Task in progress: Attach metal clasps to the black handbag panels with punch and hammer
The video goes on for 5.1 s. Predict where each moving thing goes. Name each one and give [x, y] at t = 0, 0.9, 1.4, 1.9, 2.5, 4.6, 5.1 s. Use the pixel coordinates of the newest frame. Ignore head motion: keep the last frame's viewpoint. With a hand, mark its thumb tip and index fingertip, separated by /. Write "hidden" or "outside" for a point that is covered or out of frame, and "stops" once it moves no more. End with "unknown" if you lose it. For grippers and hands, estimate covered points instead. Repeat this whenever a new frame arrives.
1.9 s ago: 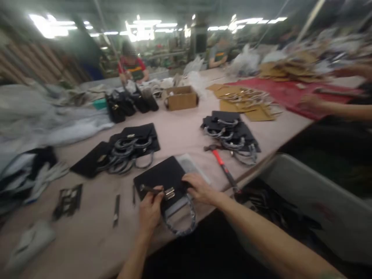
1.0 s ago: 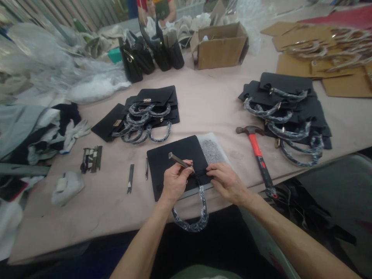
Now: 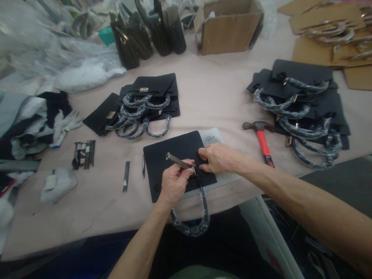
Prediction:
black handbag panel with wrapped handle: [177, 161] [179, 159] [182, 160] [179, 162] [181, 163] hidden [182, 183]
wide two-pronged metal punch: [179, 161] [186, 162] [188, 165] [188, 163] [196, 168] hidden hidden
left hand: [192, 168]/[192, 165] [198, 169]/[199, 165] [199, 171]/[201, 168] [198, 171]/[201, 168] [202, 173]/[205, 170] unknown
right hand: [202, 166]/[206, 161] [204, 164]/[205, 160] [217, 171]/[210, 171] [219, 186]/[205, 182] [235, 188]/[223, 181] unknown

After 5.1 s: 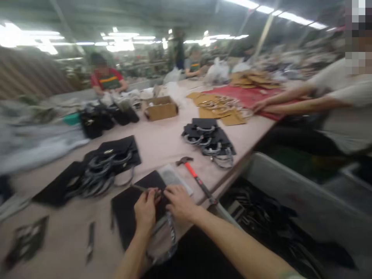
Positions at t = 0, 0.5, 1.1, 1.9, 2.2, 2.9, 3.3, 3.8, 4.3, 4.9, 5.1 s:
black handbag panel with wrapped handle: [139, 208] [140, 203] [137, 203] [138, 203] [139, 203] [136, 204] [136, 203] [136, 200] stops
wide two-pronged metal punch: hidden [55, 252] [51, 272] stops
flat dark metal punch: [91, 242] [91, 242] [91, 242] [91, 242] [91, 242] [96, 233] [100, 227] [127, 217] [131, 218] [131, 214] [130, 214]
right hand: [159, 219]/[155, 206] [164, 204]/[159, 194] [162, 201]/[157, 199] [165, 201]/[158, 209] [160, 203]/[155, 206] [155, 205]/[154, 205] [156, 206]/[154, 205] [156, 205]/[154, 205] [156, 205]/[155, 204] stops

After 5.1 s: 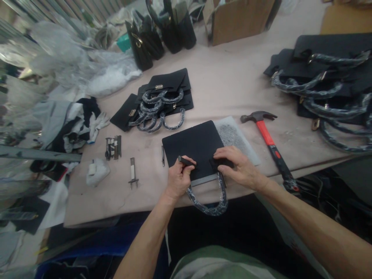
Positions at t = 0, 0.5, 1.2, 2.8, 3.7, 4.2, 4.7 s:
flat dark metal punch: [186, 161] [188, 163] [185, 158] [190, 163] [190, 163] [190, 163] [195, 174]
right hand: [219, 166]/[215, 160] [228, 167]/[222, 162] [206, 175]/[198, 172] [263, 139]/[265, 142] [262, 150]/[269, 160] [213, 170]/[208, 164] [212, 171]/[207, 165]

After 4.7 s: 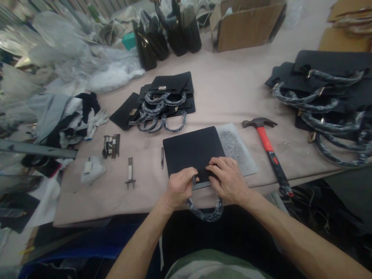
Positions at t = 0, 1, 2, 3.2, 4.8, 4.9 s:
red and black claw hammer: [270, 151] [270, 151] [270, 151] [287, 142] [269, 154] [269, 154]
flat dark metal punch: [195, 179] [193, 168] [191, 165] [197, 167] [144, 154] [147, 158]
left hand: [193, 174]/[196, 172] [196, 170]/[199, 168] [194, 168]/[197, 166] [199, 169]/[201, 168] [151, 158]/[150, 162] [146, 161]/[145, 165]
right hand: [210, 176]/[206, 170] [211, 176]/[206, 169] [214, 183]/[200, 174] [273, 149]/[269, 159] [210, 174]/[204, 160] [210, 174]/[204, 160]

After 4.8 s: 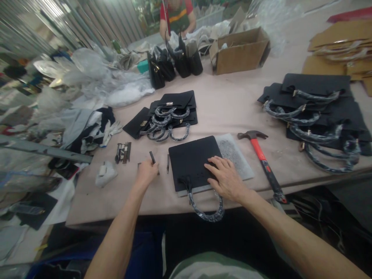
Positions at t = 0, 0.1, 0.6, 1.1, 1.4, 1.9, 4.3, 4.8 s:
black handbag panel with wrapped handle: [196, 161] [196, 160] [196, 161] [195, 159] [196, 158] [196, 158] hidden [236, 126]
flat dark metal punch: [153, 159] [155, 163] [156, 164] stops
thin round metal punch: [168, 163] [168, 163] [168, 157] [188, 163] [194, 165] [195, 166] hidden hidden
left hand: [158, 163]/[157, 167] [154, 166]/[152, 169] [168, 164]/[166, 164] [194, 165]/[190, 164] [198, 169]/[198, 168] [198, 170]/[200, 170] unknown

